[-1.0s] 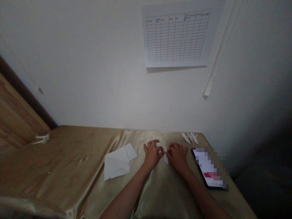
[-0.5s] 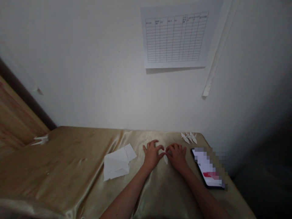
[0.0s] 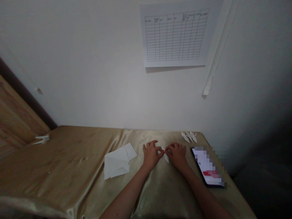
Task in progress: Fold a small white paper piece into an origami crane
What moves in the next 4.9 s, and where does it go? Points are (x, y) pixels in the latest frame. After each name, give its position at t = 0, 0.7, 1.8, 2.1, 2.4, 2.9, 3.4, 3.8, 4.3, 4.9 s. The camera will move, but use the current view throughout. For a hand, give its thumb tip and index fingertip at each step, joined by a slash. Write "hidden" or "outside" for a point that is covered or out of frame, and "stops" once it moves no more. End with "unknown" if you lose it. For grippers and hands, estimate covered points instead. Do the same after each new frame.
small folded white paper: (166, 156) (166, 156) (165, 154) (164, 152) (165, 150) (165, 157) (165, 156) (165, 156) (165, 155) (164, 153)
left hand: (164, 153)/(163, 152) (164, 153)/(163, 151) (161, 153)/(163, 150) (162, 152)/(162, 149) (161, 151)/(162, 147) (164, 154)/(164, 148) (163, 155)/(164, 152) (163, 161)/(164, 152) (163, 158)/(163, 155) (163, 155)/(163, 154)

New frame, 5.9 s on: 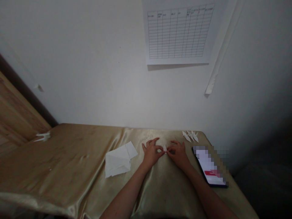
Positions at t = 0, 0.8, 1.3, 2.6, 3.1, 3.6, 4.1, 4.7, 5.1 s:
left hand: (164, 153)/(164, 152) (165, 154)/(164, 151) (164, 154)/(165, 151) (165, 154)/(164, 147) (164, 154)/(165, 145) (163, 149)/(163, 144) (165, 151)/(166, 150) stops
right hand: (167, 151)/(166, 153) (167, 151)/(166, 152) (167, 151)/(166, 152) (168, 153)/(165, 147) (168, 152)/(166, 148) stops

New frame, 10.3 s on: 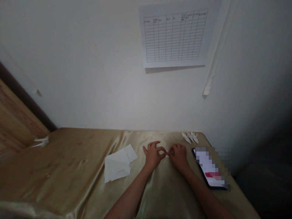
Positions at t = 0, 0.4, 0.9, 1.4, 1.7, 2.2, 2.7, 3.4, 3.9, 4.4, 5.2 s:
right hand: (169, 152)/(170, 151) (168, 152)/(169, 151) (169, 153)/(169, 153) (170, 153)/(169, 151) (170, 153)/(168, 149) (170, 153)/(168, 150) (170, 153)/(168, 148) (170, 153)/(169, 153) (170, 154)/(169, 155) stops

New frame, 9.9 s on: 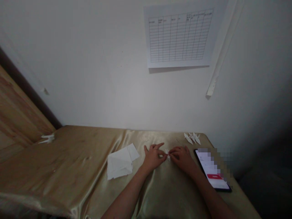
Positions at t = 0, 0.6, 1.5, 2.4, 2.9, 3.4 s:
left hand: (167, 158)/(167, 158) (169, 161)/(167, 156) (164, 154)/(166, 151) (169, 155)/(169, 152) stops
right hand: (171, 155)/(169, 158) (171, 155)/(169, 151) (171, 155)/(168, 152) (171, 152)/(170, 151) stops

